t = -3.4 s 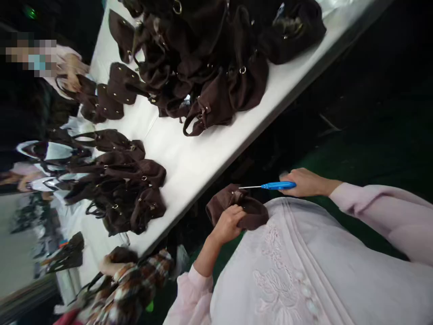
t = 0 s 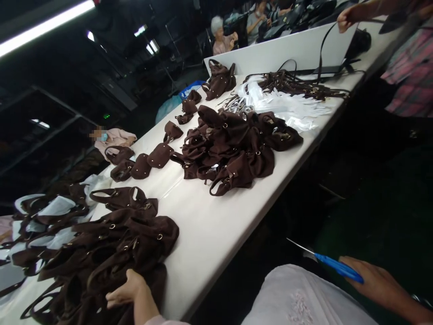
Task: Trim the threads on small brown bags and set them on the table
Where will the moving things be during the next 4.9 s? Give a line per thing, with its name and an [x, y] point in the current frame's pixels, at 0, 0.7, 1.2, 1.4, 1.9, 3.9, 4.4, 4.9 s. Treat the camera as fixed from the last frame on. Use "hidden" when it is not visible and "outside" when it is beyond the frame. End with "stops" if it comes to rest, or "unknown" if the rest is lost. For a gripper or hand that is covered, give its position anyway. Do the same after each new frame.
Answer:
blue long-nozzle lighter tool: [332, 263] [339, 257] [345, 252] [351, 243] [337, 265] hidden hidden hidden
small brown bag: [236, 172] [237, 177] [259, 214] [271, 236] [281, 264] hidden [122, 251] [122, 251]
small brown bag: [211, 172] [211, 172] [211, 172] [211, 172] [211, 172] [211, 172] [220, 172] [228, 204]

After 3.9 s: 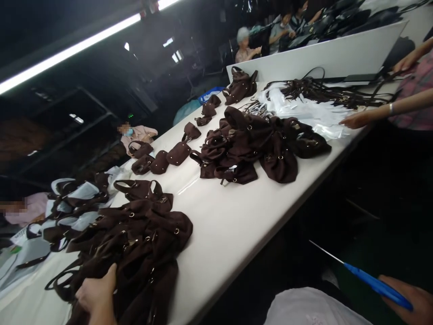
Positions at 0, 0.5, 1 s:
small brown bag: [239, 172] [239, 173] [244, 206]

